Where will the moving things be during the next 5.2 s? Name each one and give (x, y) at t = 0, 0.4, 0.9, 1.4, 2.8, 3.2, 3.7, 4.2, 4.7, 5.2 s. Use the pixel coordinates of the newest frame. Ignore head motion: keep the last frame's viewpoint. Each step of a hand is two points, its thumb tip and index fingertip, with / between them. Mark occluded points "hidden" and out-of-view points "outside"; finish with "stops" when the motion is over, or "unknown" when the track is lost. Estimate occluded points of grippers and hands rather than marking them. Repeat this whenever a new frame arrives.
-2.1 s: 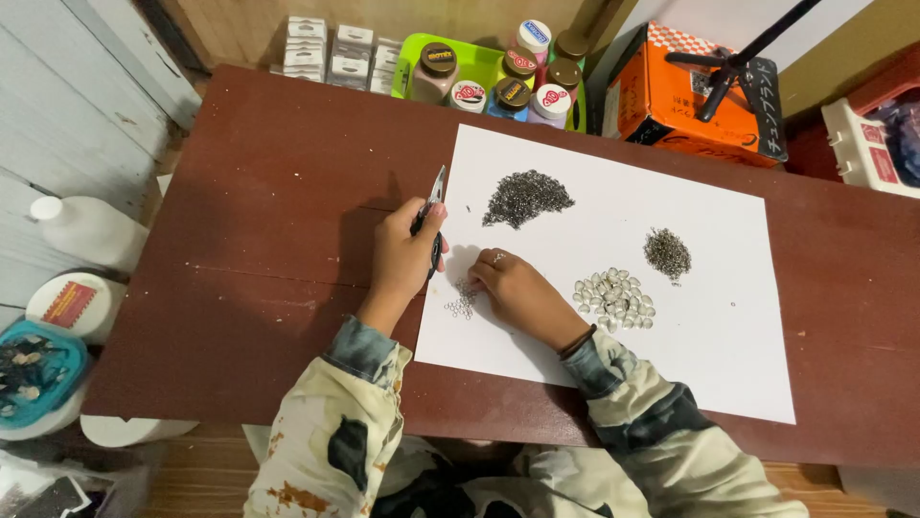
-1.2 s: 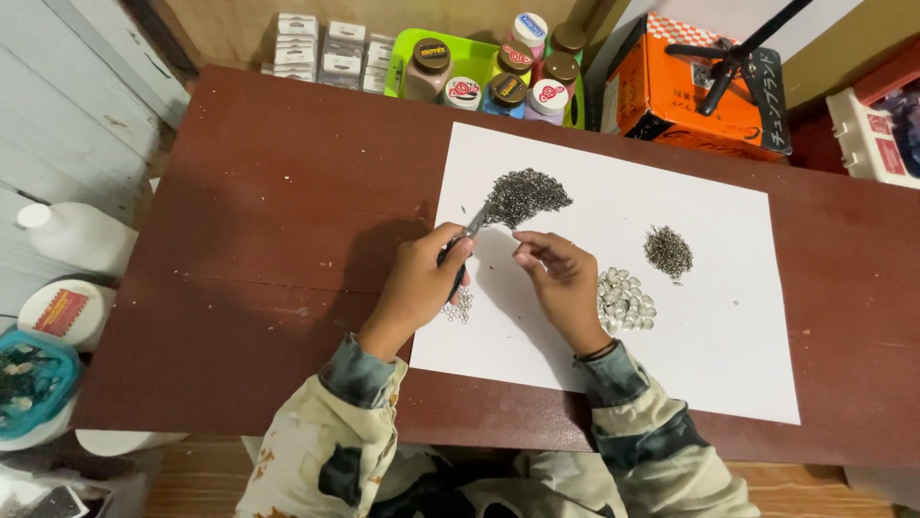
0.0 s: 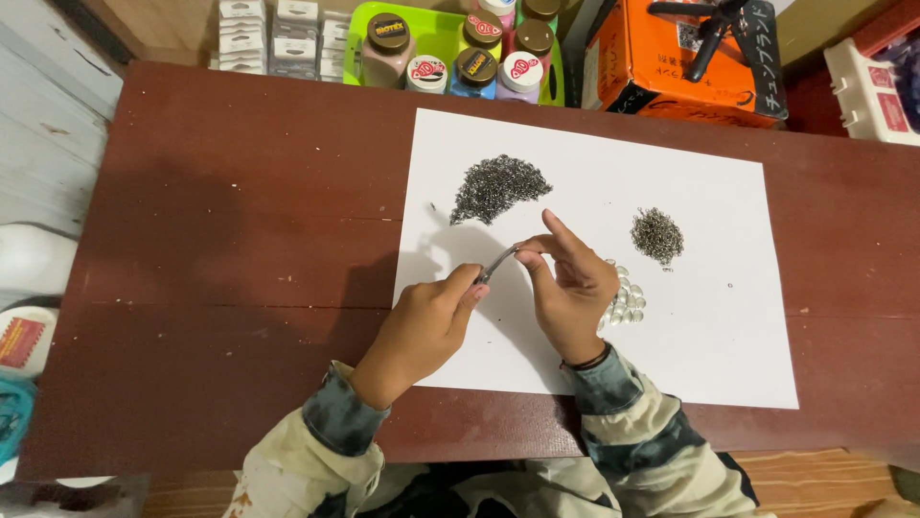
black-handled pliers: (482, 278) (481, 279) (479, 278) (478, 278) (468, 281) (455, 266) (468, 274) (478, 286) stops
left hand: (480, 287)/(485, 286) (477, 291)/(480, 288) (476, 289)/(478, 287) (475, 290)/(475, 291) (467, 279)/(480, 297) (452, 264)/(467, 280) (468, 275)/(479, 290) (476, 288)/(489, 303) stops
right hand: (516, 252)/(545, 212) (517, 252)/(556, 209) (515, 252)/(562, 207) (514, 251)/(564, 202) (507, 250)/(514, 247) (508, 246)/(515, 232) (509, 249)/(511, 242) (516, 249)/(524, 240) stops

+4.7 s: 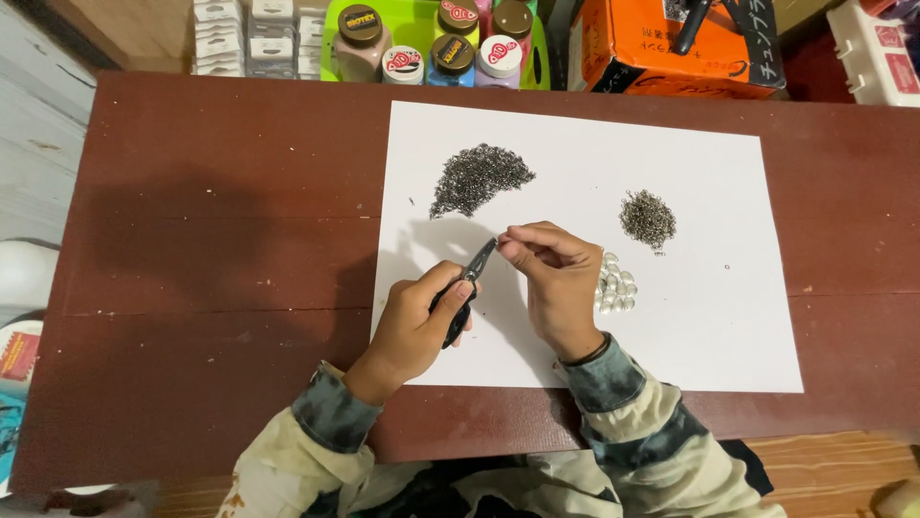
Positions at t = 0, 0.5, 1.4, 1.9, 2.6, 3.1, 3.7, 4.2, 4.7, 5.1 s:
left hand: (463, 283)/(476, 298) (464, 286)/(479, 300) (473, 295)/(481, 323) (468, 290)/(481, 307) (456, 279)/(462, 272) (460, 291)/(463, 292) (462, 295)/(464, 304) (461, 292)/(464, 311) (456, 284)/(460, 289) (463, 290)/(468, 293)
right hand: (502, 243)/(510, 228) (501, 247)/(511, 229) (504, 245)/(516, 218) (504, 247)/(523, 192) (505, 248)/(525, 178) (504, 251)/(529, 176) (504, 251)/(534, 174) (501, 251)/(535, 172) (502, 251)/(527, 181) (504, 248)/(522, 187)

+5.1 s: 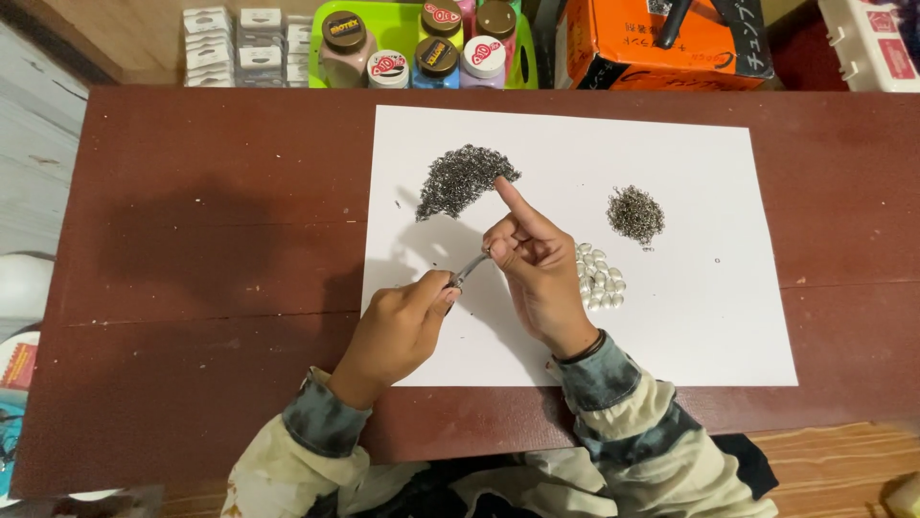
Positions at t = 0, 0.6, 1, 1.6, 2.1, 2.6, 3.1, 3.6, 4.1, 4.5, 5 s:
black-handled pliers: (456, 281) (394, 240) (372, 222) (370, 220) (371, 219) (373, 221) (441, 278) stops
tiny metal jump ring link: (489, 250) hidden hidden hidden hidden hidden (474, 236) (473, 241) (472, 246) stops
left hand: (450, 290)/(455, 293) (386, 251)/(398, 250) (369, 232)/(380, 233) (369, 231)/(376, 229) (370, 231)/(377, 230) (371, 234)/(379, 234) (440, 279)/(441, 294) (438, 284)/(444, 306) (433, 281)/(437, 302) stops
right hand: (490, 247)/(506, 186) (476, 240)/(470, 240) (422, 273)/(426, 274) (418, 290)/(408, 287) (414, 294)/(409, 289) (427, 283)/(421, 281) (470, 236)/(472, 241) (466, 241)/(470, 244) (462, 250)/(465, 248) (462, 249)/(462, 245) (461, 247)/(458, 241)

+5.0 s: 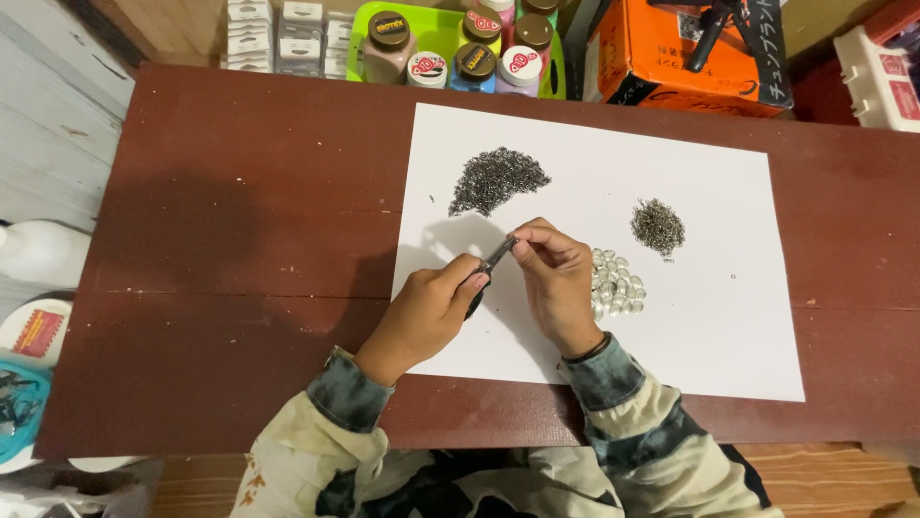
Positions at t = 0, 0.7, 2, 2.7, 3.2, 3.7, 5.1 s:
left hand: (479, 270)/(475, 292) (479, 275)/(477, 298) (481, 271)/(481, 293) (479, 273)/(480, 295) (485, 284)/(485, 313) (479, 281)/(478, 281) (475, 282)/(475, 294)
right hand: (506, 239)/(503, 233) (507, 241)/(506, 233) (506, 242)/(508, 229) (517, 240)/(526, 222) (521, 241)/(526, 220) (517, 247)/(529, 201) (519, 246)/(548, 179)

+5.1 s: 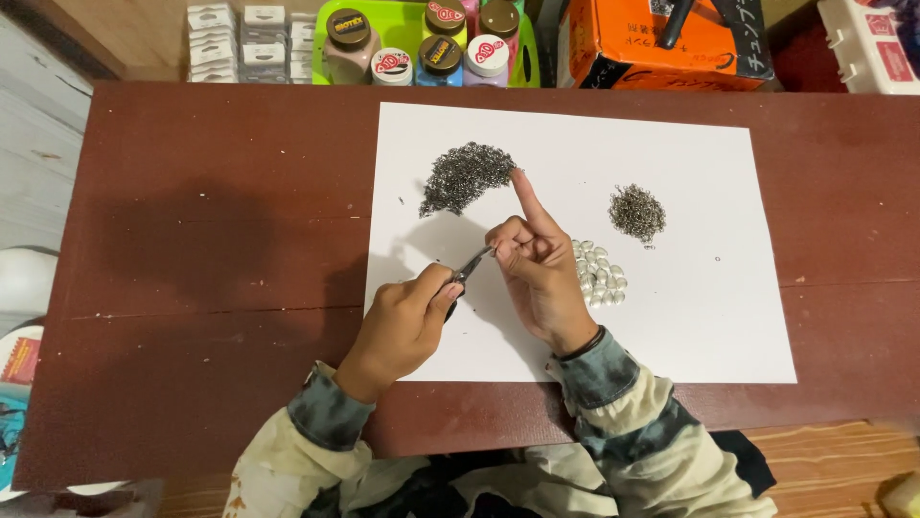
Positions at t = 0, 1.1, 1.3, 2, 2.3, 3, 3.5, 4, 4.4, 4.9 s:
black-handled pliers: (459, 278) (462, 284) (460, 282) (473, 259) (585, 243) (379, 191) (346, 206) stops
left hand: (452, 285)/(455, 297) (453, 293)/(457, 304) (453, 292)/(453, 303) (471, 267)/(486, 266) (603, 251)/(608, 248) (393, 184)/(401, 187) (353, 199)/(362, 207) stops
right hand: (494, 247)/(521, 176) (496, 250)/(530, 172) (496, 249)/(530, 171) (503, 242)/(542, 165) (631, 221)/(690, 151) (514, 226)/(509, 210) (463, 199)/(463, 192) (464, 190)/(461, 189) (471, 189)/(459, 187) (431, 279)/(424, 280)

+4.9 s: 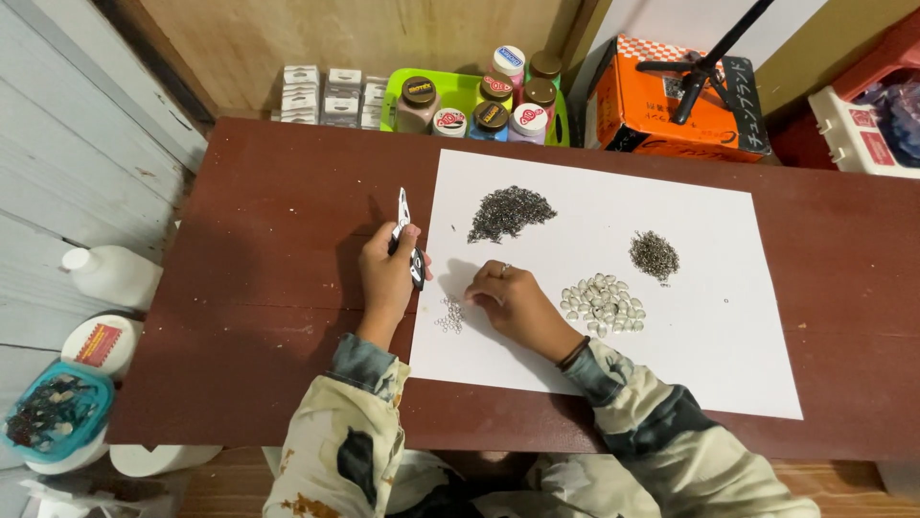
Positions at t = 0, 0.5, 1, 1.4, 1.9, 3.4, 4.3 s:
black-handled pliers: (407, 235) (408, 237) (431, 247) (502, 295) stops
left hand: (410, 229)/(420, 234) (411, 231)/(422, 236) (439, 242)/(446, 243) (504, 300)/(517, 291) (507, 300)/(519, 292) (504, 301)/(510, 291) (502, 302)/(511, 289)
right hand: (473, 299)/(468, 299) (464, 318)/(460, 318) (483, 291)/(481, 291) (535, 259)/(536, 259) (534, 266)/(537, 263) (522, 271)/(524, 264) (522, 270)/(523, 259)

